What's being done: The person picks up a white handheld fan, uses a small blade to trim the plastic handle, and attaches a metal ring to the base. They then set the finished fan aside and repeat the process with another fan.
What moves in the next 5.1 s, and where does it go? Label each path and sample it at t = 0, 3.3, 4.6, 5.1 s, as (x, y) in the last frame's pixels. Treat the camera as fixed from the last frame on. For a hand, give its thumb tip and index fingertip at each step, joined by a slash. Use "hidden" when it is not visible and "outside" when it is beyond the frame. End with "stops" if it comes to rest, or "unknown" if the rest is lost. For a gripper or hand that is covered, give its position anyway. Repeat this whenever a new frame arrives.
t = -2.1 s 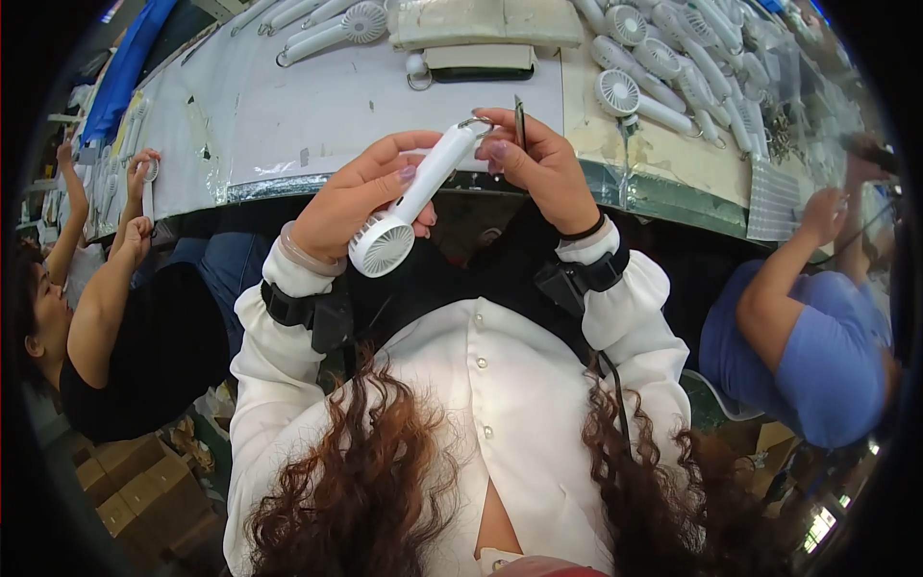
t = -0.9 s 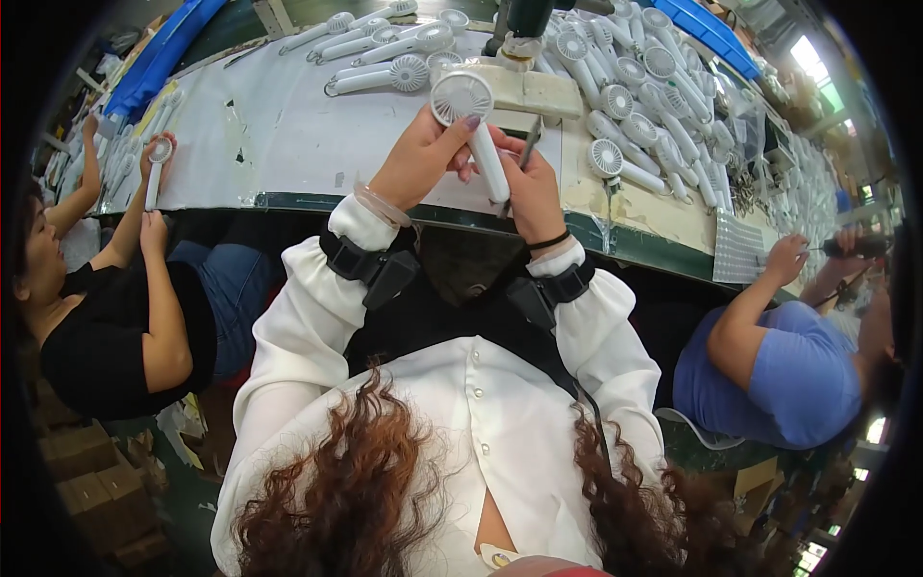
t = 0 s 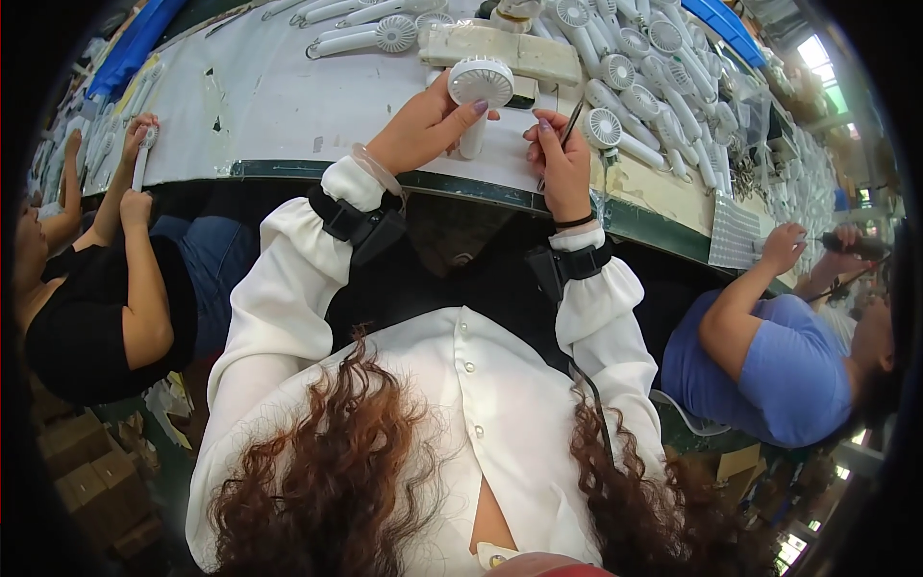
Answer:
white handheld fan: (476, 105) (479, 126) (480, 197) (470, 184)
small metal blade: (565, 134) (562, 135) (540, 145) (533, 141)
left hand: (481, 106)/(485, 85) (486, 174)/(474, 115) (467, 175)/(476, 150) (487, 194)/(479, 163)
right hand: (542, 124)/(533, 113) (536, 129)/(528, 117) (519, 124)/(496, 112) (511, 124)/(490, 115)

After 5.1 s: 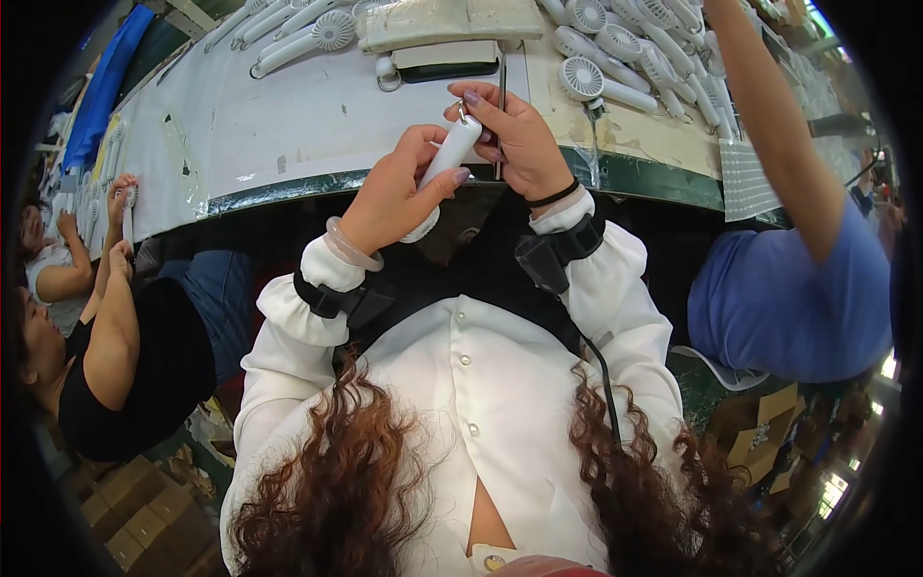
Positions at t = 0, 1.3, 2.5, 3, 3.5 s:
white handheld fan: (443, 170) (377, 169) hidden (387, 166) (388, 165)
small metal blade: (502, 108) (424, 125) (423, 137) stops
left hand: (462, 177)/(449, 144) (386, 172)/(379, 147) unknown
right hand: (472, 95)/(449, 90) (443, 140)/(421, 113) (467, 164)/(432, 135) stops

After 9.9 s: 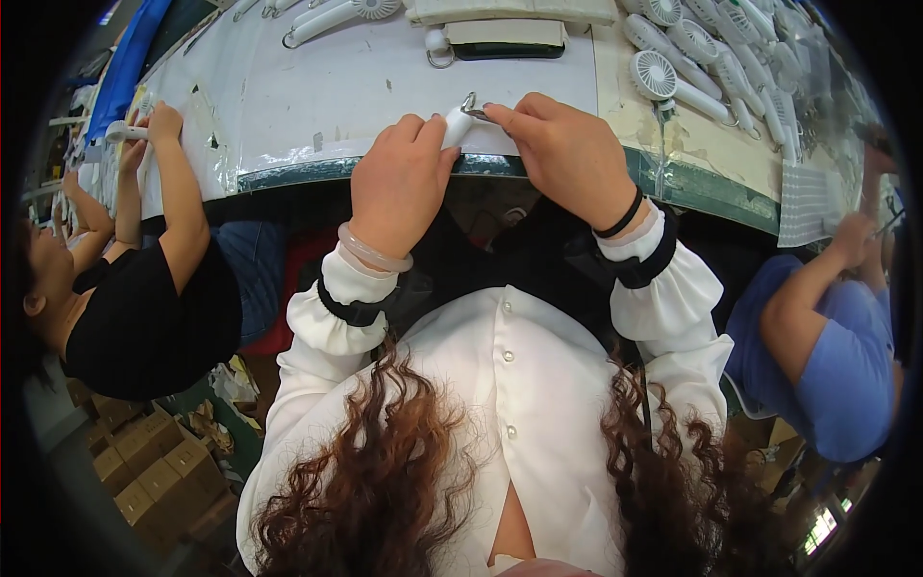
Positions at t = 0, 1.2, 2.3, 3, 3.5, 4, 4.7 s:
white handheld fan: (446, 141) (478, 156) (468, 74) (480, 75) stops
small metal blade: (486, 117) (530, 75) (516, 76) (527, 80) (532, 85) (530, 86) (524, 80)
left hand: (450, 152)/(441, 127) (486, 145)/(497, 96) (472, 113)/(462, 98) (500, 118)/(478, 96) (503, 118)/(479, 93) (504, 125)/(476, 90) (488, 136)/(450, 78)
right hand: (521, 128)/(492, 106) (509, 91)/(500, 90) (516, 91)/(513, 65) (530, 89)/(525, 64) stops

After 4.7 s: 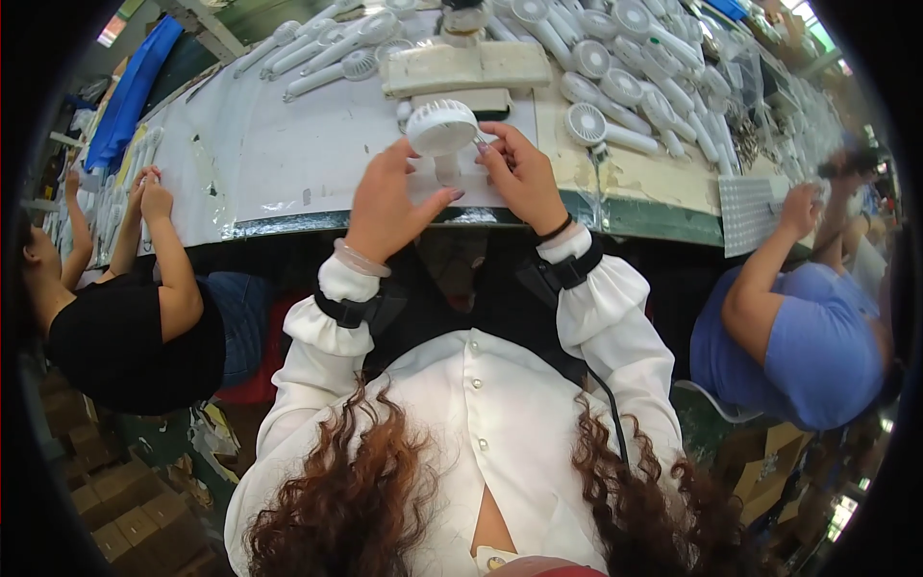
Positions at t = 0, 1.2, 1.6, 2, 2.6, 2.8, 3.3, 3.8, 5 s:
white handheld fan: (444, 143) (199, 112) stops
small metal blade: (483, 147) (491, 149) (485, 151) (485, 148) (469, 146) (477, 138) (524, 128) stops
white handheld fan: (335, 72) (335, 72) (344, 74) (341, 105) (402, 118) (411, 111) (466, 123) (459, 135) (455, 134)
left hand: (453, 197)/(422, 147) (289, 103)/(276, 87) (350, 93)/(336, 75) (354, 122)/(349, 111) (390, 110)/(416, 96) (406, 110)/(424, 95) (466, 145)/(465, 124) (467, 157)/(463, 129) (463, 155)/(460, 136)
right hand: (484, 152)/(481, 129) (501, 163)/(493, 144) (494, 164)/(487, 144) (490, 164)/(487, 143) (462, 160)/(455, 165) (466, 145)/(458, 150) (511, 135)/(504, 137) stops

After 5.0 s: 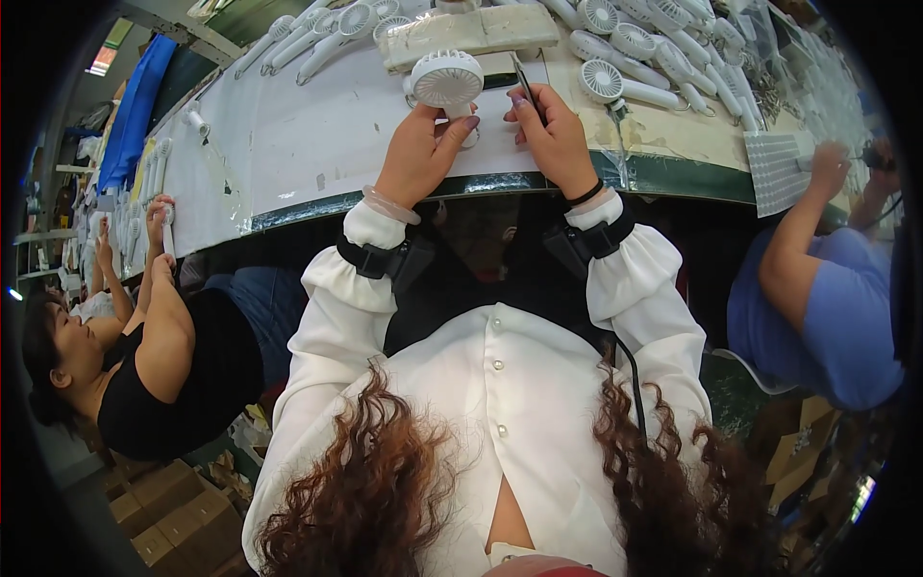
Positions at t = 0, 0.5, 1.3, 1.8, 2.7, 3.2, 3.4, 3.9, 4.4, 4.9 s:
small metal blade: (528, 89) (527, 90) (525, 92) (486, 109) (479, 114) (458, 148) stops
white handheld fan: (453, 98) (451, 106) (441, 124) (454, 199) (453, 199) (418, 201) stops
left hand: (469, 122)/(463, 103) (471, 127)/(465, 105) (471, 153)/(456, 117) (465, 193)/(475, 159) (462, 200)/(453, 150) (426, 205)/(417, 164) stops
right hand: (516, 102)/(509, 96) (515, 104)/(509, 98) (513, 108)/(509, 99) (494, 130)/(489, 119) (492, 135)/(484, 118) (486, 159)/(467, 144) (486, 164)/(463, 147) stops

